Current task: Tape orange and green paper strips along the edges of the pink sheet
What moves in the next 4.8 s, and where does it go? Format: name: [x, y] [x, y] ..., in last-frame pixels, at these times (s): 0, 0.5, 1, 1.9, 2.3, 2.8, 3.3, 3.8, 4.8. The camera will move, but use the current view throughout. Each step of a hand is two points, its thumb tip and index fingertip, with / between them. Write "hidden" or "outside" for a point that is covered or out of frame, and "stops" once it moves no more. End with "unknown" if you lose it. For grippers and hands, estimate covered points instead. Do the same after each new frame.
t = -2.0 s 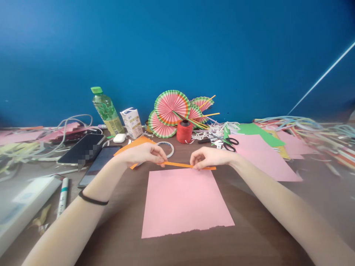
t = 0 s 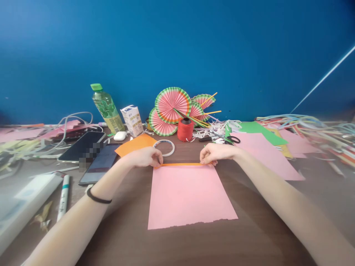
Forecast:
orange paper strip: [184, 164] [184, 167] [184, 166] [183, 166] [183, 166] [183, 166] [184, 166] [184, 166] [192, 165]
left hand: [160, 167]/[161, 166] [159, 168]/[159, 168] [158, 167]/[158, 168] [159, 166]/[158, 168] [158, 167]/[158, 168] [159, 167]/[158, 168] [159, 167]/[157, 168] [157, 168]/[155, 168] [193, 180]/[192, 161]

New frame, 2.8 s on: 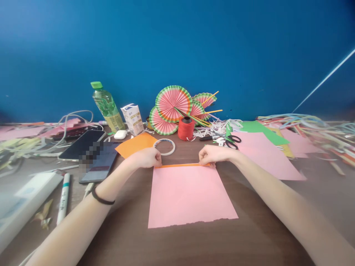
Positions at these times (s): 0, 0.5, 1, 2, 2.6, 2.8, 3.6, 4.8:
orange paper strip: [184, 165] [184, 165] [184, 165] [193, 164] [190, 164] [190, 164] [186, 163] [187, 164]
left hand: [159, 166]/[158, 167] [159, 166]/[157, 167] [158, 166]/[156, 167] [193, 179]/[192, 160] [193, 179]/[200, 168] [194, 179]/[203, 171] [172, 161]/[182, 155] [178, 166]/[186, 167]

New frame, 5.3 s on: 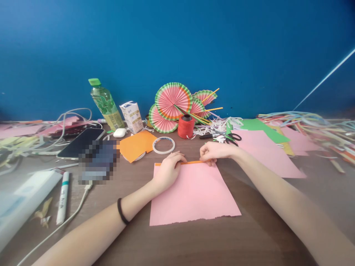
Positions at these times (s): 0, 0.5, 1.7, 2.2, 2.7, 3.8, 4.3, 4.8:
orange paper strip: [187, 163] [190, 162] [192, 162] [192, 162] [185, 162] [187, 161] [188, 155] [185, 152]
pink sheet with torn edge: [191, 191] [191, 191] [191, 191] [191, 191] [193, 189] [194, 188] [192, 177] [188, 172]
left hand: [176, 165]/[187, 164] [176, 164]/[190, 163] [177, 165]/[191, 163] [177, 166]/[191, 163] [181, 170]/[193, 162] [172, 166]/[178, 155] [186, 176]/[185, 156] [182, 170]/[180, 150]
right hand: [202, 161]/[205, 162] [202, 161]/[205, 162] [206, 163]/[213, 162] [210, 164]/[217, 161] [194, 162]/[208, 160] [207, 161]/[217, 157] [206, 155]/[217, 153] [203, 150]/[214, 152]

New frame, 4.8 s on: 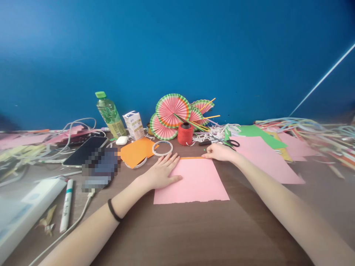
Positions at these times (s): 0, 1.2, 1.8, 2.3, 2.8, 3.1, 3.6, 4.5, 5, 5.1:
orange paper strip: [186, 158] [184, 156] [184, 156] [184, 156] [184, 154] [199, 154] stops
green paper sheet: [259, 134] [258, 132] [251, 132] [249, 126] [232, 116] [210, 136] [178, 145] [169, 142] stops
black-handled scissors: [228, 144] [228, 144] [228, 144] [228, 144] [228, 144] [228, 144] [228, 144] [229, 137] [218, 139] [215, 137]
plain pink paper sheet: [265, 157] [258, 157] [260, 159] [258, 161] stops
right hand: [203, 157]/[213, 159] [246, 135]/[251, 134] [263, 141]/[270, 139] [273, 133]/[272, 131] [248, 109]/[243, 106] [220, 124]/[213, 122] [211, 132]/[206, 133] [227, 139]/[223, 135] [221, 144]/[212, 142] [220, 144]/[211, 142]

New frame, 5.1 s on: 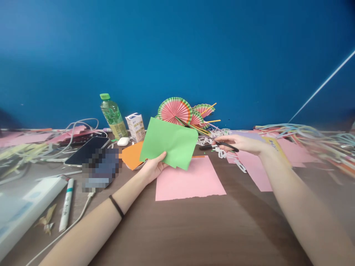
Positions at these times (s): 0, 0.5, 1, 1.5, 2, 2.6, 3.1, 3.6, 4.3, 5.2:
green paper sheet: [170, 143] [172, 144] [173, 144] [173, 144] [173, 144] [173, 144] [172, 144] [173, 145] [174, 147] [177, 149]
black-handled scissors: [215, 141] [214, 142] [212, 141] [212, 142] [212, 142] [212, 141] [212, 141] [211, 143] [211, 143] [208, 144]
right hand: [221, 148]/[212, 145] [220, 148]/[210, 142] [216, 148]/[207, 144] [217, 148]/[207, 144] [216, 148]/[207, 143] [217, 148]/[207, 143] [218, 147]/[208, 142] [216, 149]/[208, 144] [217, 150]/[207, 147] [211, 152]/[202, 148]

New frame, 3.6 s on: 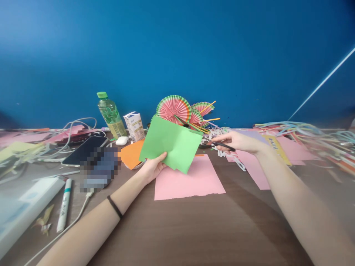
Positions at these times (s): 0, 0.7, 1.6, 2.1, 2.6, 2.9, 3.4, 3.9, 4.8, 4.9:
green paper sheet: [171, 144] [173, 145] [176, 148] [176, 148] [175, 148] [175, 148] [175, 148] [176, 150] [180, 154] [180, 154]
black-handled scissors: [210, 141] [210, 142] [206, 142] [204, 142] [204, 142] [204, 142] [203, 142] [205, 143] [201, 144] [201, 145]
left hand: [167, 153]/[165, 143] [168, 154]/[166, 143] [169, 156]/[167, 143] [169, 155]/[167, 143] [169, 155]/[167, 143] [169, 156]/[167, 144] [169, 155]/[166, 143] [170, 156]/[169, 145] [173, 158]/[172, 146] [173, 158]/[171, 146]
right hand: [215, 147]/[207, 143] [216, 148]/[206, 146] [210, 150]/[201, 147] [208, 151]/[199, 147] [207, 149]/[198, 147] [207, 149]/[199, 146] [208, 150]/[199, 147] [209, 150]/[209, 156] [203, 153]/[199, 151] [202, 153]/[196, 147]

